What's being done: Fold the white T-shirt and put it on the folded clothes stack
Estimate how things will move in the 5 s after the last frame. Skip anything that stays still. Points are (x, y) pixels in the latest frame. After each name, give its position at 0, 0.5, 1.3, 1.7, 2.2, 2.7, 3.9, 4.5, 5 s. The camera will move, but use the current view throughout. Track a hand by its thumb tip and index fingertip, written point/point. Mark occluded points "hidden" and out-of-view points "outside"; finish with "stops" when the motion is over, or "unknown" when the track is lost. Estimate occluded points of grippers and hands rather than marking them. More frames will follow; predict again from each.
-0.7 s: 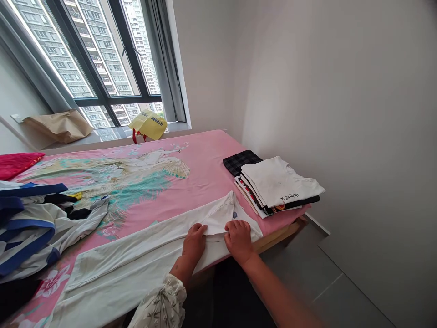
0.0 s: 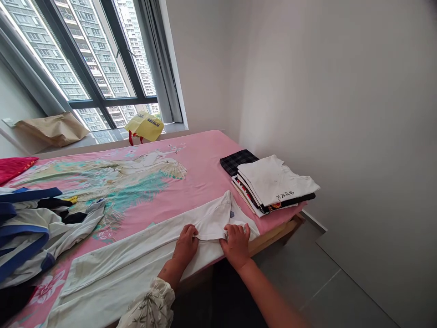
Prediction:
left hand: (193, 238)/(197, 235) (195, 238)/(199, 235) (214, 223)/(217, 213) (209, 218)/(214, 213) (205, 240)/(215, 230) (206, 224)/(215, 219) (214, 232)/(210, 215) (206, 220)/(200, 210) (208, 222)/(199, 210)
right hand: (226, 236)/(225, 231) (226, 238)/(225, 234) (227, 253)/(222, 251) (220, 243)/(226, 247) (229, 229)/(226, 228) (217, 212)/(211, 210) unknown

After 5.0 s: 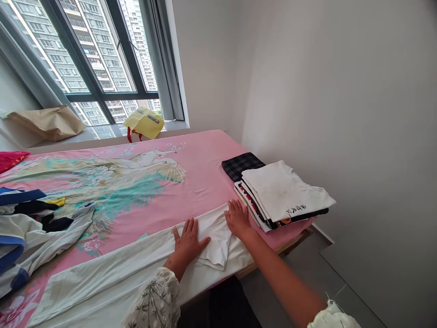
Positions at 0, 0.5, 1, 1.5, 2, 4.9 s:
white T-shirt with black characters: (150, 268) (150, 279) (171, 280) (172, 280) (160, 283) (170, 278)
left hand: (207, 236)/(198, 221) (218, 267)/(207, 237) outside outside (44, 320)/outside unknown
right hand: (226, 213)/(228, 203) (216, 243)/(216, 226) (192, 283)/(190, 266) outside/(129, 305) outside/(127, 302) (100, 283)/(81, 279)

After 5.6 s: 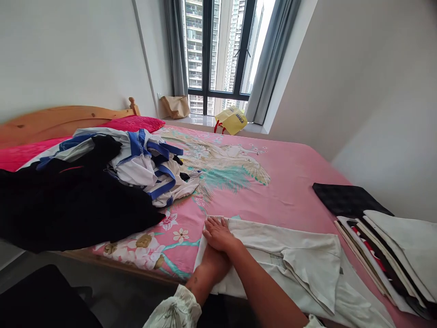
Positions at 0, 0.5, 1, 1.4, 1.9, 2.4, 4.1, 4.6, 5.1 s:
white T-shirt with black characters: (280, 262) (280, 264) (281, 266) (282, 268) (282, 270) (283, 270) (329, 256) stops
left hand: (228, 246)/(234, 228) (200, 260)/(201, 251) (204, 251)/(203, 250) (200, 266)/(202, 251) (205, 264)/(202, 252) (205, 285)/(204, 252) (353, 261)/(331, 234) (356, 274)/(338, 248) (348, 258)/(336, 241)
right hand: (205, 228)/(205, 218) (206, 231)/(208, 220) (230, 263)/(232, 268) (222, 292)/(222, 296) (222, 284)/(223, 295) (221, 266)/(220, 275) unknown

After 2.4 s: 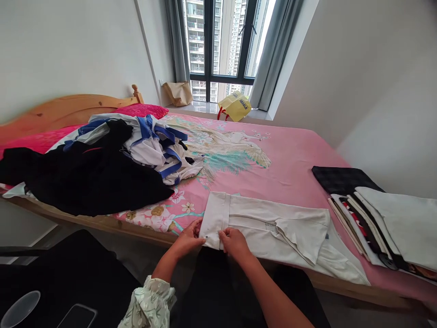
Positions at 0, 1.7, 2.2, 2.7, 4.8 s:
white T-shirt with black characters: (272, 231) (313, 221) (315, 225) (316, 224) (381, 238)
left hand: (208, 241)/(206, 219) (332, 224)/(318, 204) (336, 236)/(324, 218) (331, 225)/(323, 212) (401, 227)/(381, 218)

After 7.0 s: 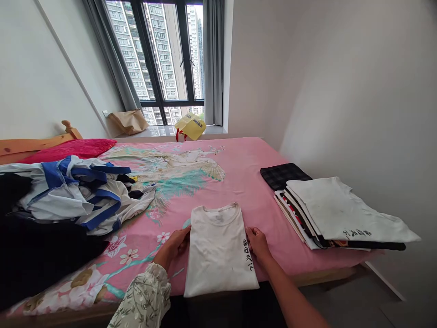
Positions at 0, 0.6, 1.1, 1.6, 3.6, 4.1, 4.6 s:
left hand: (193, 226)/(186, 237) (195, 227)/(188, 235) (194, 226)/(193, 232) (191, 225)/(189, 237) (192, 249)/(187, 260) (190, 253)/(184, 265) (192, 269)/(185, 279)
right hand: (246, 228)/(246, 234) (243, 223)/(246, 230) (241, 223)/(245, 228) (243, 222)/(248, 229) (244, 239)/(250, 249) (245, 245)/(253, 254) (250, 261)/(254, 273)

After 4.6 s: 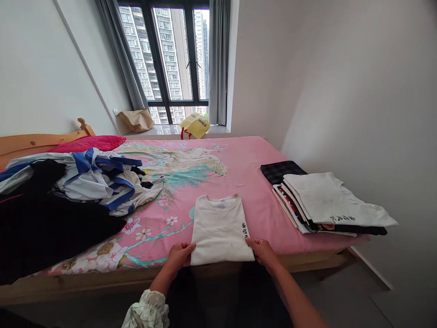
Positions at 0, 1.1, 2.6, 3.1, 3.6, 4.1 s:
left hand: (198, 241)/(192, 251) (197, 213)/(196, 221) (196, 201)/(195, 208) (197, 206)/(195, 213) (201, 221)/(197, 226) (201, 227)/(196, 234)
right hand: (247, 238)/(250, 249) (234, 226)/(230, 223) (240, 199)/(241, 206) (241, 205)/(243, 212) (242, 217)/(246, 221) (244, 225)/(249, 232)

